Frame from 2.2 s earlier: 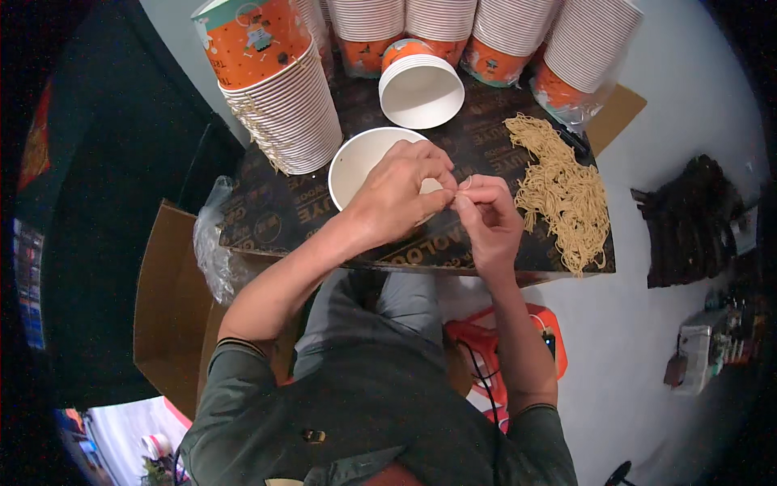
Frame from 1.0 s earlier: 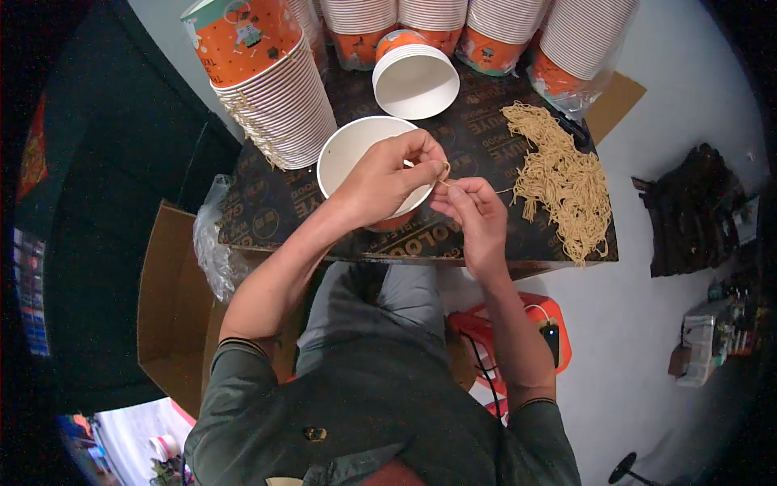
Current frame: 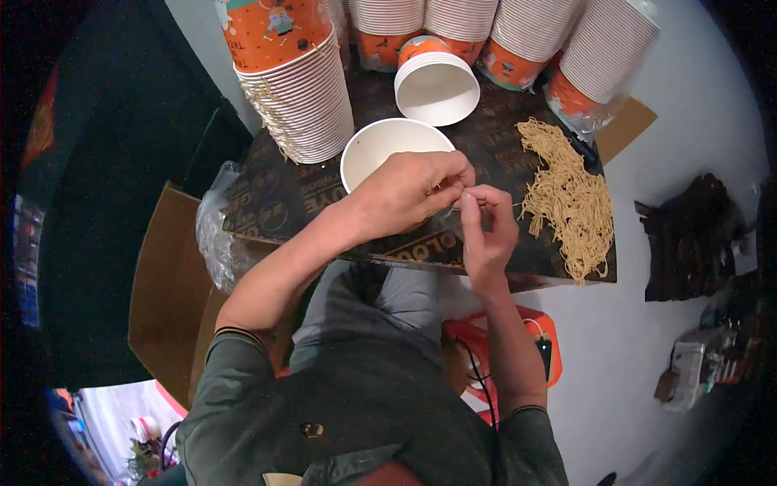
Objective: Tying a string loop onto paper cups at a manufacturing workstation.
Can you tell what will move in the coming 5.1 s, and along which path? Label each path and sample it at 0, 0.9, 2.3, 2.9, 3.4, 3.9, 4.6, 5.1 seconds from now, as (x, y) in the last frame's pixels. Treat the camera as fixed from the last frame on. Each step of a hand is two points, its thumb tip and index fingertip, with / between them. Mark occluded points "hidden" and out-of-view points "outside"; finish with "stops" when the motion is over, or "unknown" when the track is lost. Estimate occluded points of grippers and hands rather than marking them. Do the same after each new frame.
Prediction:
orange Halloween paper cup with white interior: (393, 163) (393, 163) (396, 172) (396, 171) (395, 170) (385, 160) (336, 174) (358, 186)
piece of tan string: (464, 194) (462, 188) (455, 207) (460, 206) (470, 196) (499, 180) (465, 144) (445, 132)
left hand: (455, 194)/(459, 184) (459, 187)/(462, 176) (444, 191)/(438, 188) (452, 215)/(456, 190) (451, 205)/(452, 194) (446, 185)/(443, 179) (457, 167)/(461, 182) (411, 175)/(419, 177)
right hand: (465, 200)/(469, 195) (465, 197)/(470, 187) (464, 200)/(454, 205) (470, 200)/(466, 196) (481, 192)/(480, 178) (568, 169)/(554, 155) (481, 95)/(462, 66) (475, 111)/(465, 86)

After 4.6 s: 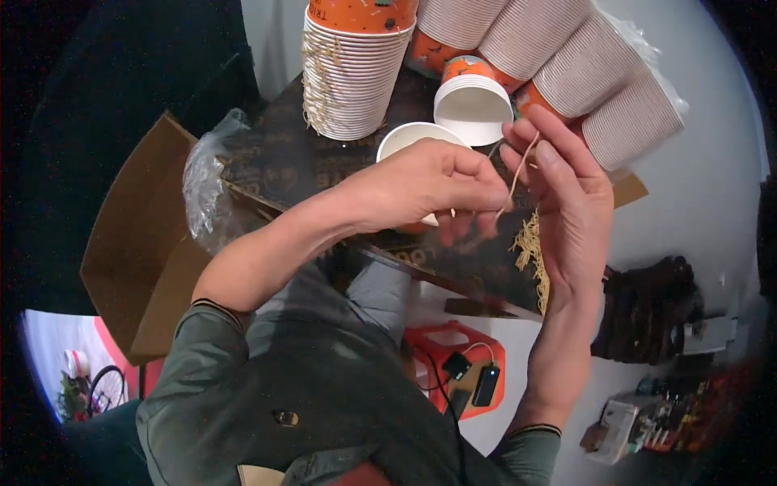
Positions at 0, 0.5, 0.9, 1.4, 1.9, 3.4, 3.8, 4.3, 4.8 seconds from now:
orange Halloween paper cup with white interior: (420, 164) (426, 186) (426, 183) (425, 183) (432, 181) (423, 218) (427, 214) stops
piece of tan string: (517, 176) (496, 158) (455, 173) (455, 170) (530, 188) (465, 187) (470, 191) stops
left hand: (506, 194)/(498, 207) (455, 185)/(457, 189) (440, 148)/(445, 146) (453, 154)/(455, 140) (387, 155)/(409, 148) (425, 178)/(431, 172) (428, 180)/(436, 177) (433, 187)/(438, 180) (429, 188)/(435, 181)
right hand: (547, 143)/(535, 110) (527, 150)/(526, 126) (494, 176)/(497, 155) (462, 168)/(458, 163) (617, 139)/(606, 141) (468, 203)/(479, 195) (474, 205)/(483, 196) stops

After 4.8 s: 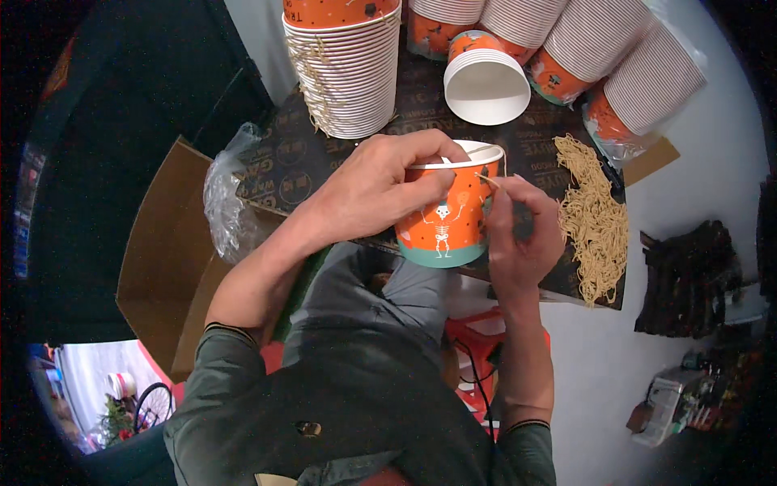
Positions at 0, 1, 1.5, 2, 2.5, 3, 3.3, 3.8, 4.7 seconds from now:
orange Halloween paper cup with white interior: (448, 205) (417, 160) (412, 165) (407, 167) (405, 170) (411, 171) stops
piece of tan string: (497, 177) (443, 140) (444, 146) (440, 151) (462, 174) (461, 199) (462, 203) (479, 188) (485, 182)
left hand: (446, 179)/(453, 170) (438, 199)/(442, 193) (443, 204)/(436, 200) (441, 211)/(433, 208) (439, 205)/(435, 209) (448, 201)/(450, 206) (452, 218)/(461, 205) (463, 204)/(461, 205) (473, 197)/(470, 196)
right hand: (498, 195)/(507, 186) (456, 217)/(467, 209) (458, 219)/(467, 212) (457, 226)/(466, 218) (472, 219)/(479, 205) (460, 214)/(467, 210) (463, 208)/(469, 204) (485, 203)/(486, 187) (499, 190)/(485, 187)

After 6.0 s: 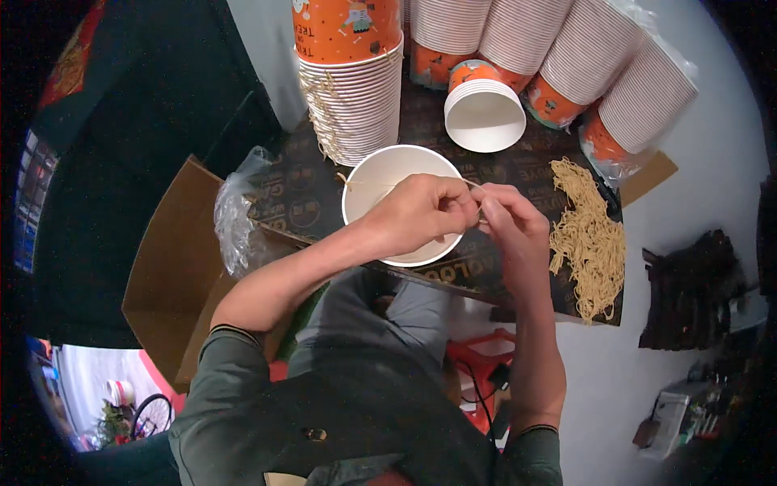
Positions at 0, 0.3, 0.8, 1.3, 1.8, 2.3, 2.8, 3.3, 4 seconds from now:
piece of tan string: (466, 185) (478, 212) (481, 211) (480, 208) (479, 204) (477, 207) (475, 208) (477, 206) (481, 205)
left hand: (467, 218)/(467, 225) (470, 214)/(470, 218) (474, 214)/(474, 217) (475, 211)/(472, 207) (472, 211)/(474, 200) (473, 212)/(470, 201) (474, 212)/(469, 208) stops
right hand: (490, 202)/(476, 195) (484, 220)/(483, 210) (486, 220)/(488, 215) (480, 222)/(484, 210) (473, 216)/(478, 213) (479, 209)/(471, 206) (480, 212)/(470, 212) (481, 213)/(469, 215) (500, 212)/(490, 203)

